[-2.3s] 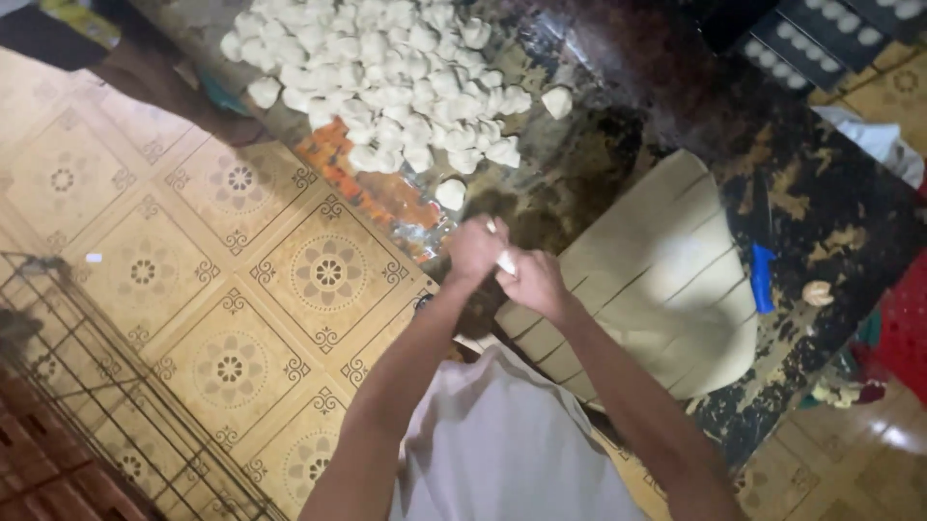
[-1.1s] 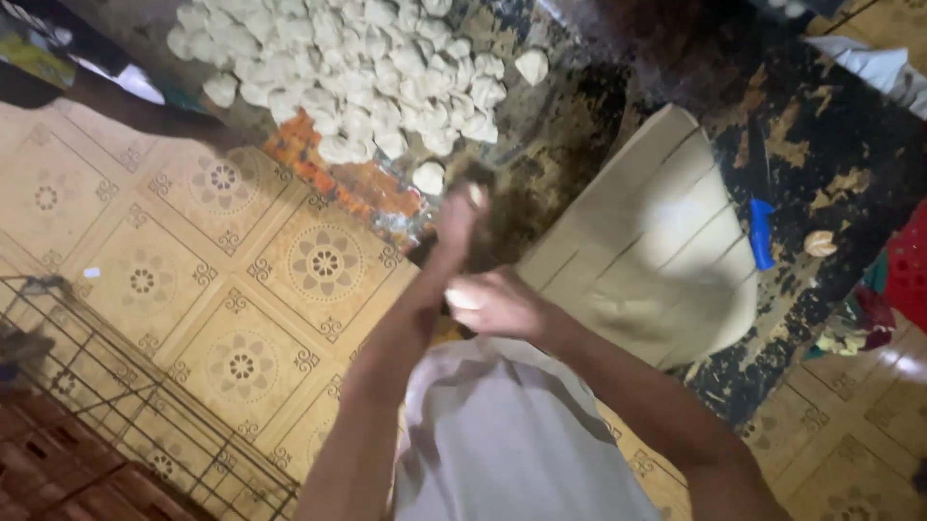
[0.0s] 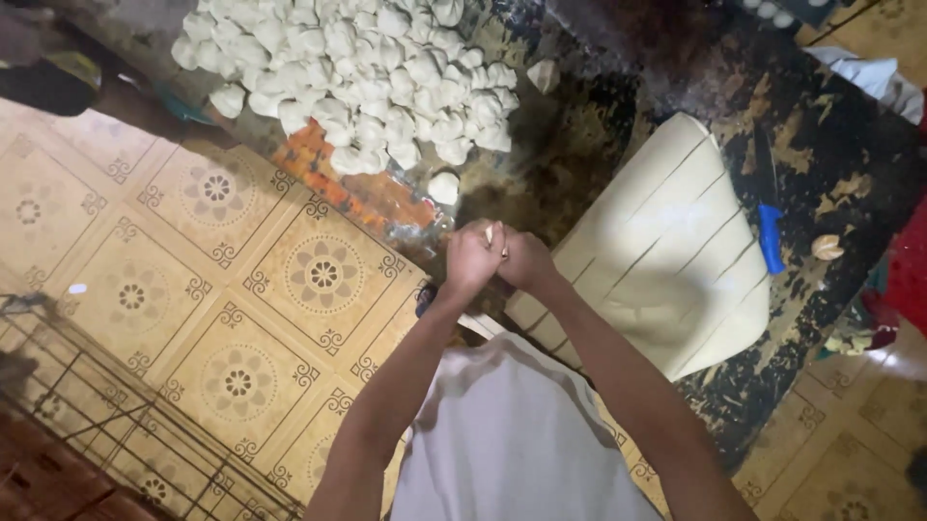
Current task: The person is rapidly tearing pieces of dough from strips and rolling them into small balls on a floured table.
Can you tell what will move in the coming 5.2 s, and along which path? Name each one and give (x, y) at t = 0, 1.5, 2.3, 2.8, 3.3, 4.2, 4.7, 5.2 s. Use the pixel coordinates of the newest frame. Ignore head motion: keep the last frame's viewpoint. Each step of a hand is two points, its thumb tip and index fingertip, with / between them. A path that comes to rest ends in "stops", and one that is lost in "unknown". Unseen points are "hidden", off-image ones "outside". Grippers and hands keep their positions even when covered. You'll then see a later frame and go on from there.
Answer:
short dough strip remnant: (501, 249) (565, 254) hidden hidden hidden hidden hidden hidden
long dough strip: (614, 207) (605, 205) (477, 227) (499, 242) (578, 250) stops
left hand: (501, 225)/(497, 242) (674, 128)/(700, 100) (419, 234)/(407, 194) (456, 244)/(450, 217) (483, 237)/(493, 211) (460, 251)/(456, 249) (456, 232)/(454, 252) (446, 224)/(436, 195)
right hand: (488, 246)/(501, 249) (672, 196)/(700, 166) (514, 256)/(561, 252) (542, 309)/(549, 268) (475, 256)/(491, 232) (457, 289)/(469, 246) (453, 264)/(466, 264) (447, 250)/(460, 227)

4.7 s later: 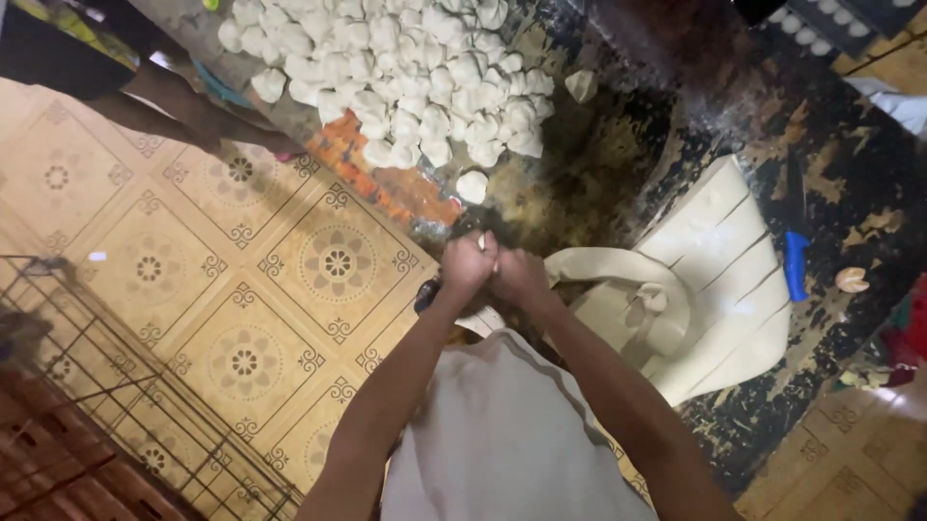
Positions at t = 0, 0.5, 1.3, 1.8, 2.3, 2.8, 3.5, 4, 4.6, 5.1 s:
long dough strip: (616, 263) (617, 266) (616, 270) (627, 268) (625, 273) (640, 273) (642, 290) (642, 291) (641, 305) (635, 300)
left hand: (492, 236)/(487, 255) (485, 227)/(478, 199) (482, 191)/(480, 213) (511, 247)/(511, 247) (499, 220)/(496, 231) (536, 262)/(531, 265) (537, 227)/(532, 197) (531, 267)/(531, 259) (537, 193)/(505, 157) (543, 267)/(549, 258)
right hand: (488, 267)/(498, 268) (483, 253)/(497, 231) (469, 298)/(471, 281) (505, 288)/(523, 249) (482, 305)/(488, 288) (538, 293)/(550, 259) (516, 251)/(535, 229) (541, 295)/(550, 256) (503, 267)/(516, 257) (543, 289)/(545, 278)

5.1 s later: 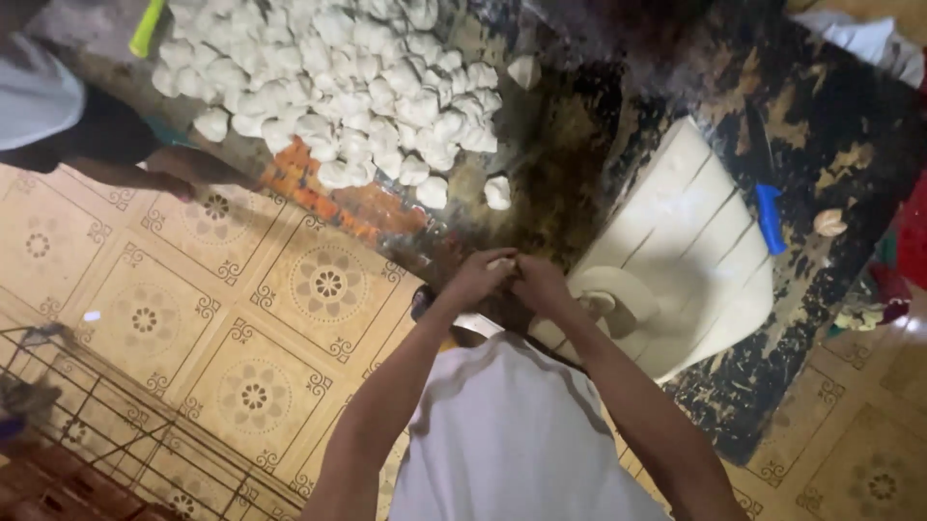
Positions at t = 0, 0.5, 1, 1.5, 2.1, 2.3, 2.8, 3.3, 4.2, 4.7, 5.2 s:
long dough strip: (608, 279) (603, 283) (576, 284) (546, 261) (513, 253) (507, 231) (523, 263) (518, 272) (497, 249) (508, 254) (504, 246)
left hand: (510, 262)/(516, 251) (509, 235)/(497, 249) (491, 263)/(500, 265) (536, 260)/(537, 254) (497, 195)/(482, 181) (525, 250)/(507, 217) (521, 269)/(520, 250) (510, 266)/(510, 272) (494, 169)/(459, 123) (514, 255)/(512, 240) (504, 228)/(495, 242)
right hand: (516, 282)/(517, 271) (499, 270)/(512, 269) (476, 274)/(483, 248) (534, 279)/(545, 248) (501, 261)/(503, 253) (486, 239)/(495, 207) (524, 286)/(528, 252) (501, 296)/(523, 245) (480, 267)/(499, 236) (509, 278)/(514, 252) (500, 271)/(507, 266)

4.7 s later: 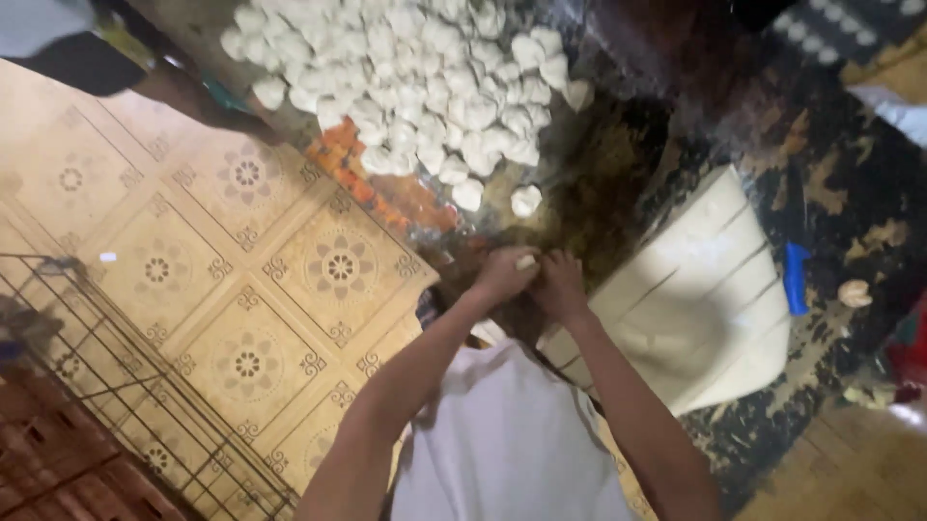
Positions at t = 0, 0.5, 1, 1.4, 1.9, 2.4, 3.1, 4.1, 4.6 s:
long dough strip: (530, 263) (529, 255) (558, 244) (526, 275) (531, 265) (562, 252) (591, 307) hidden hidden
long dough strip: (646, 260) (646, 260) (646, 260) (646, 260) (646, 260) (646, 260) (646, 260) (585, 249) (558, 274)
long dough strip: (668, 282) (668, 282) (668, 282) (668, 282) (668, 282) (668, 282) (668, 282) (658, 259) (700, 261)
left hand: (538, 265)/(537, 250) (533, 236)/(522, 249) (532, 218)/(525, 174) (535, 284)/(538, 262) (545, 260)/(532, 263) (511, 203)/(516, 172) (606, 269)/(594, 263) (548, 263)/(528, 256) (471, 245)/(469, 228)
right hand: (528, 287)/(537, 262) (521, 279)/(528, 275) (509, 278)/(520, 252) (523, 295)/(532, 270) (542, 259)/(530, 279) (535, 240)/(563, 234) (683, 332)/(689, 315) (581, 219)/(634, 180) (750, 190)/(766, 195)

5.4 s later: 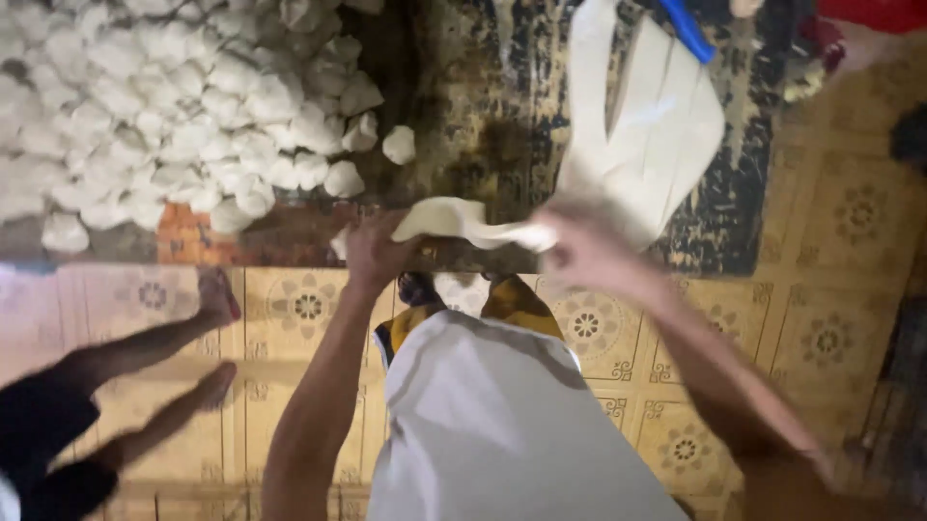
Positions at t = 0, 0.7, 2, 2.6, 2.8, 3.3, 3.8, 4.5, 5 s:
long dough strip: (471, 224) (547, 146) (550, 171) (556, 176) (549, 164) (557, 185) (562, 150) (580, 167) (582, 165)
left hand: (426, 235)/(409, 213) (399, 145)/(355, 124) (438, 277)/(449, 283) (468, 291)/(459, 286) (442, 252)/(446, 251) (402, 244)/(392, 251) (463, 245)/(463, 245) (452, 270)/(419, 241) (488, 245)/(481, 238)
right hand: (554, 262)/(535, 235) (424, 168)/(436, 122) (463, 306)/(476, 290) (462, 294)/(440, 280) (460, 286)/(450, 263) (467, 320)/(464, 299) (479, 276)/(465, 241) (460, 270)/(439, 243) (502, 255)/(482, 225)

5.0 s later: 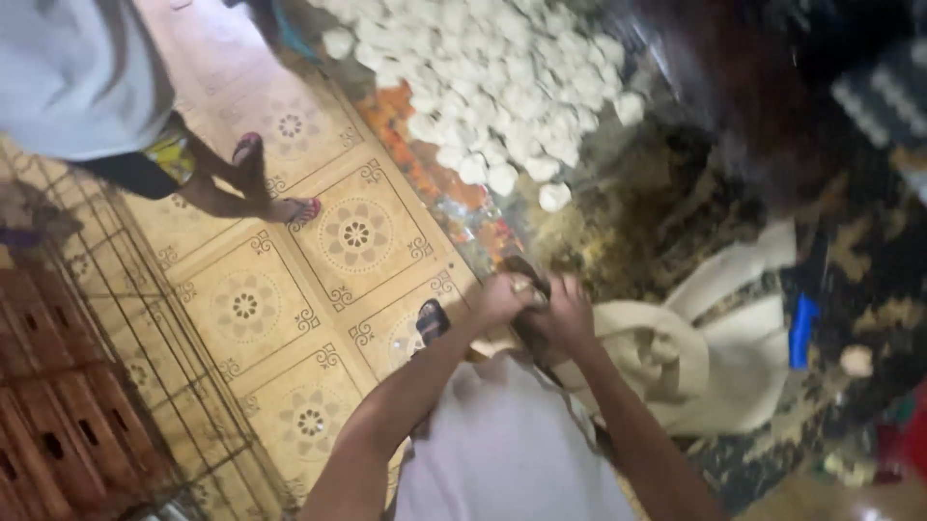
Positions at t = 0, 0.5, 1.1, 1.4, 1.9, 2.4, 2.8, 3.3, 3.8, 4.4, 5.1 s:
long dough strip: (642, 316) (619, 325) (644, 322) (646, 322) (659, 348) (652, 330) (660, 325) (629, 329) (620, 331) (606, 313) (594, 326)
left hand: (534, 289)/(533, 283) (501, 223)/(492, 220) (540, 298)/(546, 281) (549, 276)/(544, 284) (519, 218)/(496, 181) (556, 304)/(560, 287) (563, 274)/(551, 279) (539, 246)/(525, 205) (561, 293)/(565, 278) (550, 237)/(539, 232) (552, 306)/(554, 286)
right hand: (533, 307)/(542, 276) (491, 299)/(497, 287) (536, 304)/(539, 293) (530, 294)/(542, 278) (515, 275)/(532, 268) (551, 310)/(556, 305) (549, 270)/(549, 287) (545, 259)/(554, 239) (557, 305)/(563, 295) (531, 299)/(541, 292) (548, 318)/(556, 293)

